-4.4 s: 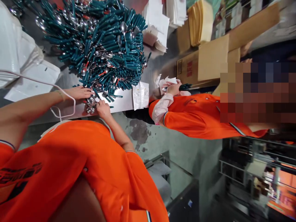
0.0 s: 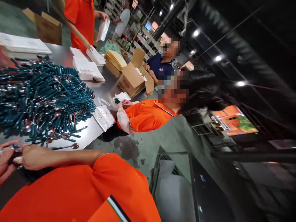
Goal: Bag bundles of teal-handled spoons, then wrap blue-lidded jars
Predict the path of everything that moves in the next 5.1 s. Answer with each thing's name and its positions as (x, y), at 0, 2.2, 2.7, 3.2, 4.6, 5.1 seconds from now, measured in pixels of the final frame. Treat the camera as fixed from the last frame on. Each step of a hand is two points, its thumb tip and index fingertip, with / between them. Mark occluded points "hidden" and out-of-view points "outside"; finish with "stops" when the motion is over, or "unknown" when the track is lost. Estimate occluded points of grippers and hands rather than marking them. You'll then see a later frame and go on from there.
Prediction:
bundle of teal-handled spoons: hidden (6, 144) outside outside (29, 165) (36, 146)

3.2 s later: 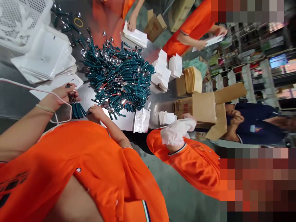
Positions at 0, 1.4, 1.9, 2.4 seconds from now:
bundle of teal-handled spoons: (76, 105) (88, 111) (96, 103) (84, 106)
white plastic packaging bag: (55, 87) (55, 87) (57, 94) (49, 100)
left hand: (78, 86)/(74, 86) (94, 94)/(90, 94) (79, 92)/(80, 91) (78, 105)/(76, 105)
right hand: (88, 105)/(92, 111) (79, 114)/(86, 112) (92, 112)/(94, 109) (86, 114)/(90, 112)

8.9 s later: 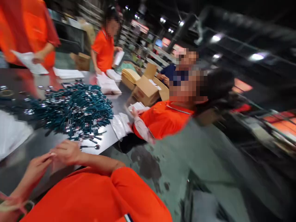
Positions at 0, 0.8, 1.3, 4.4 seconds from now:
white plastic packaging bag: (58, 164) (58, 154) (58, 155) hidden
right hand: (61, 138)/(67, 140) (71, 144)/(72, 138) (72, 135)/(70, 144) (88, 149)/(88, 148)

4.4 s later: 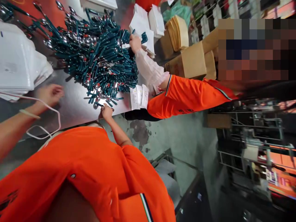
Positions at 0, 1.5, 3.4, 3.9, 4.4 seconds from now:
bundle of teal-handled spoons: hidden (106, 100) (103, 101) (97, 102) (100, 104)
left hand: (64, 92)/(64, 88) (103, 92)/(103, 95) (98, 102)/(100, 102) (99, 97)/(98, 98) (94, 93)/(92, 96)
right hand: (103, 107)/(103, 106) (112, 103)/(111, 102) (107, 103)/(108, 104) (97, 100)/(100, 101) (92, 104)/(98, 101)

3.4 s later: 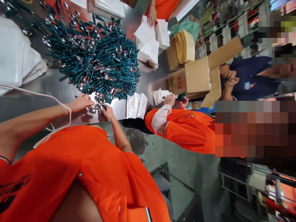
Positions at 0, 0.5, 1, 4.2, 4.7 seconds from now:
bundle of teal-handled spoons: (97, 105) (88, 106) (90, 109) (81, 105) hidden
left hand: (90, 106)/(92, 105) (91, 101)/(89, 102) (84, 96)/(83, 99) (75, 91)/(73, 90) unknown
right hand: (101, 108)/(102, 109) (88, 104)/(92, 105) (79, 108)/(87, 106) (82, 90)/(83, 99) (72, 105)/(79, 101)

